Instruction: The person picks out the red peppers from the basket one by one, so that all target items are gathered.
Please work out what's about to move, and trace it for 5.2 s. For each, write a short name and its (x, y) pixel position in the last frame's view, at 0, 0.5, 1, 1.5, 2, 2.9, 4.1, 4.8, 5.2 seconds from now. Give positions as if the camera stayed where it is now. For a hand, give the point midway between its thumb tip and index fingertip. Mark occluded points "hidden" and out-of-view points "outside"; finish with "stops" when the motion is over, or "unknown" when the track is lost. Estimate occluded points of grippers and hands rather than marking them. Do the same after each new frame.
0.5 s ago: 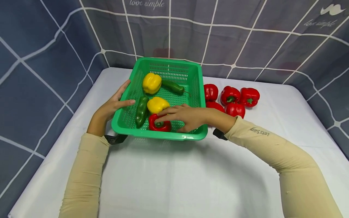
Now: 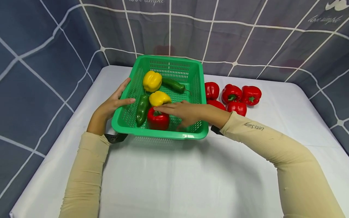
red bell pepper: (158, 119) (155, 120) (155, 120) (155, 120) (154, 119) (173, 103) (234, 87) (265, 96) (265, 104)
right hand: (163, 121) (158, 119) (154, 119) (152, 122) (151, 120) (171, 102) (233, 88) (266, 96) (266, 105)

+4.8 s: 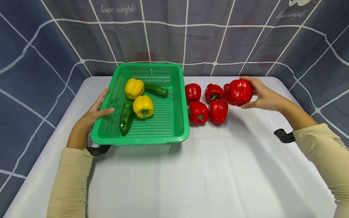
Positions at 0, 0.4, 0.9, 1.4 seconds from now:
red bell pepper: (240, 93) (242, 101) (240, 105) (238, 109)
right hand: (242, 93) (244, 101) (242, 106) (240, 109)

